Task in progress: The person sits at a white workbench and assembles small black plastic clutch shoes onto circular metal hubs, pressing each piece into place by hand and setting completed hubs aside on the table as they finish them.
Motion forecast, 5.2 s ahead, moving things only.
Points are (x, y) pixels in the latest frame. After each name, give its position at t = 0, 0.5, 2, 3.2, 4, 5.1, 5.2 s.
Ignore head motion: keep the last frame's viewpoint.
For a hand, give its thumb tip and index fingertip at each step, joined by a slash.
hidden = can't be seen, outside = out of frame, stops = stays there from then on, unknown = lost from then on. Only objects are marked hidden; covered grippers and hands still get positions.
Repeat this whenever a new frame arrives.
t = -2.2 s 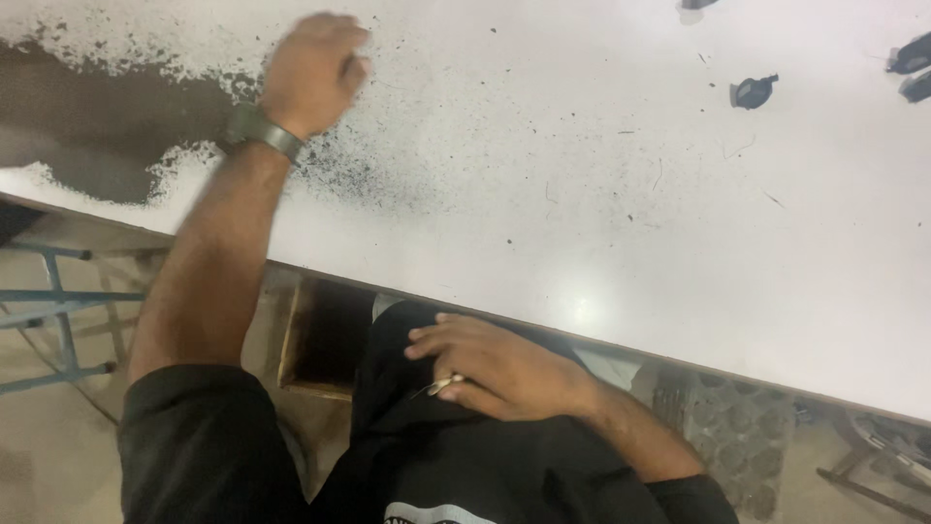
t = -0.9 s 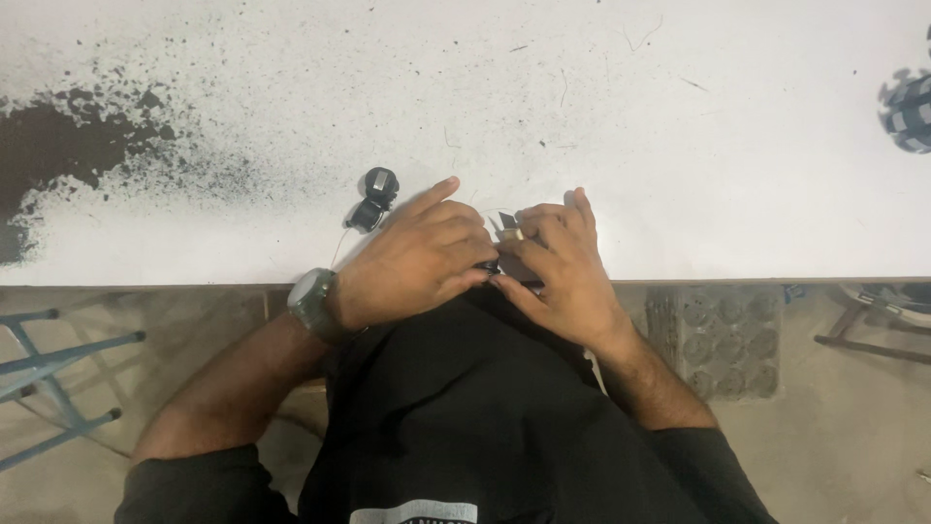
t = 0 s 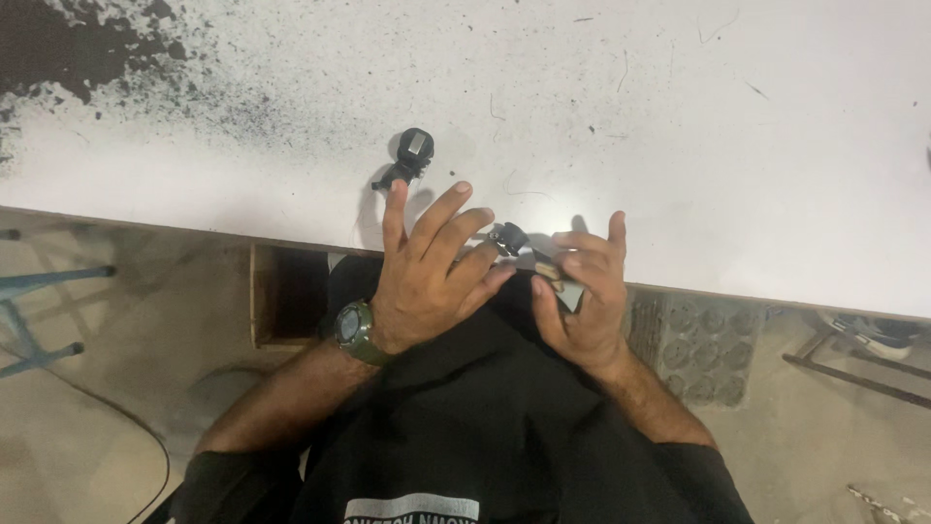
black plastic coil bobbin: (508, 237) (504, 245) (499, 237) (494, 250) (495, 256) (522, 238) (684, 142)
small blade tool with taped handle: (545, 269) (527, 286) (518, 291) (525, 231) (526, 237) (542, 281) (575, 250)
left hand: (508, 270)/(486, 253) (491, 261)/(486, 260) (482, 256)/(481, 248) (477, 251)/(480, 238) (480, 257)/(482, 245) (501, 254)/(489, 246) (483, 231)/(470, 217)
right hand: (540, 272)/(553, 263) (514, 278)/(526, 271) (509, 275)/(513, 276) (499, 271)/(509, 239) (499, 277)/(512, 248) (535, 266)/(535, 254) (567, 244)/(575, 229)

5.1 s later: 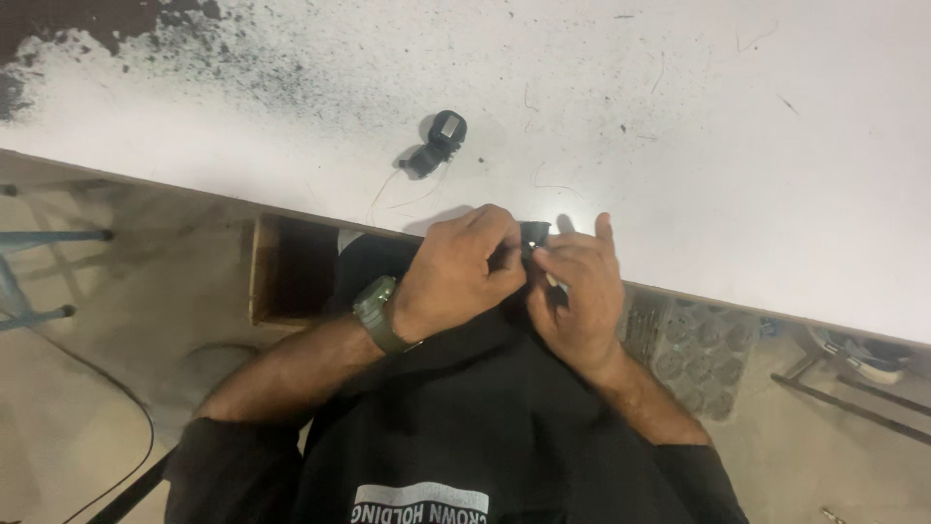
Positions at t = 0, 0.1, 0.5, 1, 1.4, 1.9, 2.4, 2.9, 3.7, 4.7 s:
black plastic coil bobbin: (534, 236) (711, 153) stops
black plastic coil bobbin: (423, 162) (423, 162) (472, 179) (521, 235) (529, 242) (526, 240) (520, 239) (518, 237) (519, 236) (520, 250)
small blade tool with taped handle: (551, 279) (587, 252) (580, 248) (547, 219) (562, 230) (543, 283) (535, 282) (533, 283) (540, 265) (547, 231)
left hand: (514, 249)/(504, 240) (499, 224)/(489, 208) (463, 208)/(470, 171) (487, 257)/(504, 235) (507, 265)/(515, 249) (504, 259)/(505, 251) (501, 253)/(498, 253) (498, 254)/(496, 249) (492, 252)/(496, 235) (505, 249)/(507, 240)
right hand: (545, 264)/(548, 252) (579, 245)/(590, 230) (580, 257)/(572, 247) (519, 261)/(541, 229) (523, 268)/(551, 242) (535, 281)/(550, 270) (523, 273)/(533, 265) (521, 274)/(533, 266) (537, 268)/(533, 264) (516, 271)/(534, 241)

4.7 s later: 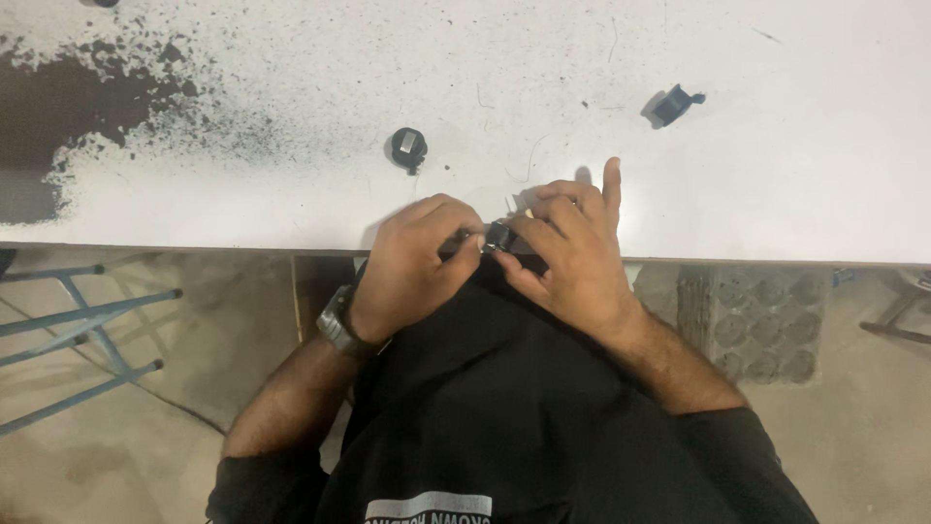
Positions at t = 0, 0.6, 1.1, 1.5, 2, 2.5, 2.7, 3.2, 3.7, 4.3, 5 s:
black plastic coil bobbin: (498, 236) (511, 226) (516, 219) (532, 202) (596, 167) stops
black plastic coil bobbin: (407, 147) (407, 147) (407, 147) (407, 147) (459, 200) (509, 221) (499, 222) (499, 222) (502, 219) (497, 217) (493, 217)
small blade tool with taped handle: (524, 213) (532, 268) (539, 260) (557, 238) (537, 188) (537, 207) (540, 201) (527, 261) (526, 262) (522, 266) (540, 211)
left hand: (478, 238)/(477, 229) (490, 237)/(475, 235) (492, 238)/(480, 232) (485, 212)/(469, 203) (485, 203)/(485, 186) (486, 239)/(495, 216) (482, 244)/(481, 229) (487, 244)/(483, 235) (491, 237)/(486, 229) (485, 237)/(483, 229) (477, 234)/(472, 188)
right hand: (502, 258)/(512, 225) (521, 258)/(526, 245) (529, 252)/(529, 240) (549, 230)/(548, 217) (507, 242)/(518, 201) (507, 241)/(528, 220) (509, 247)/(525, 221) (513, 251)/(519, 243) (514, 253)/(518, 244) (510, 248)/(509, 248) (519, 240)/(517, 219)

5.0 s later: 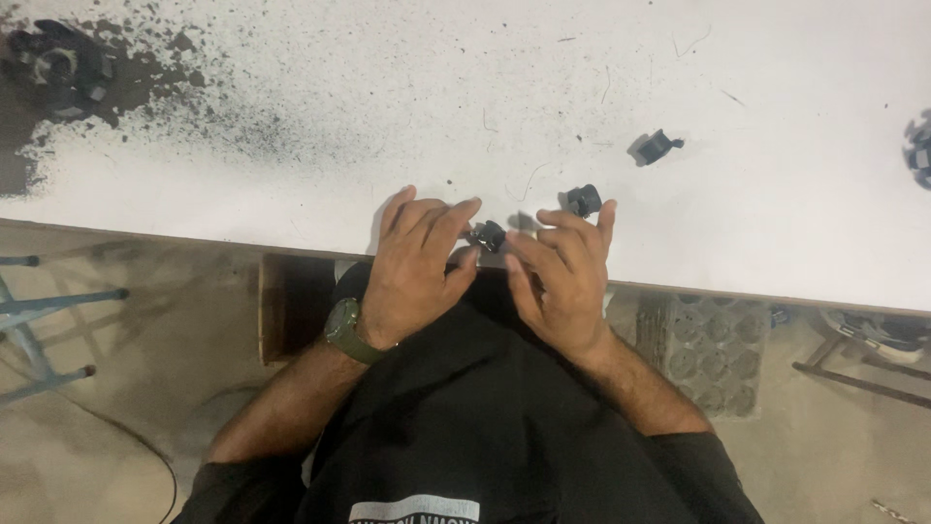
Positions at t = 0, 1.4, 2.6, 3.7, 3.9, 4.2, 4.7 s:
black plastic coil bobbin: (489, 236) (493, 248) hidden (651, 177) stops
black plastic coil bobbin: hidden hidden hidden (478, 229) (500, 236) (501, 243) (509, 243)
small blade tool with taped handle: (531, 234) (518, 288) (623, 167) (537, 232) (531, 220) (532, 224) (538, 282)
left hand: (470, 251)/(471, 207) (475, 259)/(461, 257) outside (474, 238)/(462, 220) (495, 253)/(474, 232) (489, 258)/(503, 233) (486, 266)/(488, 256)
right hand: (509, 261)/(509, 240) (503, 276)/(508, 264) (618, 169)/(621, 149) (505, 276)/(520, 244) (496, 263)/(515, 225) (501, 268)/(523, 236) (532, 281)/(544, 265)

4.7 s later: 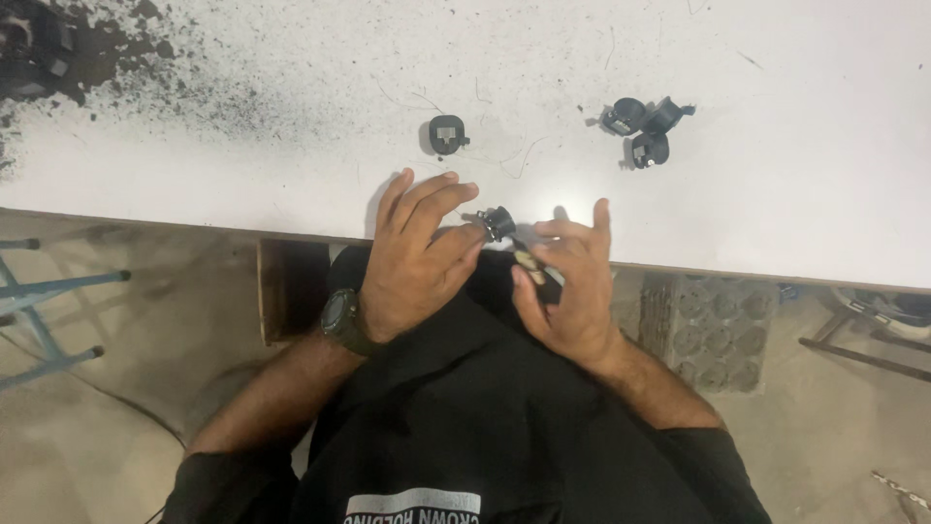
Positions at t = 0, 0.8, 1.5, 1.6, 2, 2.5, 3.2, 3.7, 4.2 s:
small blade tool with taped handle: (528, 263) (515, 267) (513, 266) (512, 265) (534, 225) (524, 202) (516, 203) (513, 263) (519, 257)
left hand: (474, 247)/(476, 236) (480, 242)/(481, 234) (472, 239)/(475, 228) (471, 237)/(474, 228) (453, 234)/(472, 195) (459, 230)/(458, 216) (459, 230)/(449, 225) (474, 233)/(456, 227) (482, 230)/(469, 221)
right hand: (522, 261)/(533, 245) (505, 261)/(511, 250) (504, 246)/(501, 246) (504, 244)/(498, 244) (524, 239)/(512, 230) (493, 240)/(508, 213) (489, 249)/(501, 215) (503, 256)/(504, 241) (515, 241)/(507, 233)

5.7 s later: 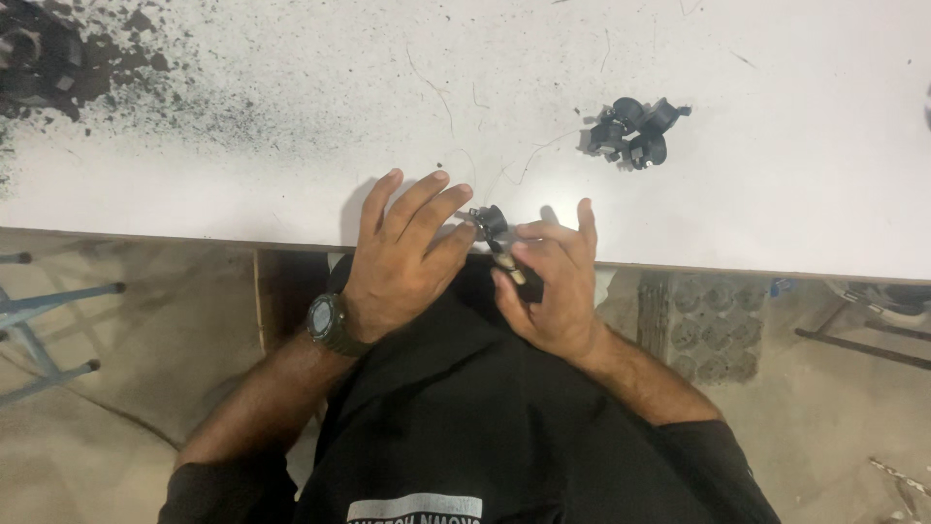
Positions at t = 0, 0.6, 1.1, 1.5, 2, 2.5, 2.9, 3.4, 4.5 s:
small blade tool with taped handle: (511, 268) (512, 266) (514, 261) (513, 265) (521, 262) (519, 258) (521, 192) (522, 209) (522, 209)
left hand: (464, 239)/(465, 231) (478, 245)/(476, 237) (477, 234)/(473, 230) (475, 236)/(475, 225) (475, 234)/(473, 226) (464, 235)/(461, 224) (455, 227)/(481, 178) (464, 243)/(466, 229) (470, 248)/(479, 233)
right hand: (502, 265)/(514, 247) (499, 253)/(503, 247) (504, 253)/(509, 247) (503, 246)/(502, 248) (508, 247)/(510, 246) (508, 245)/(507, 244) (486, 239)/(505, 197) (492, 251)/(506, 219) (494, 253)/(511, 227)

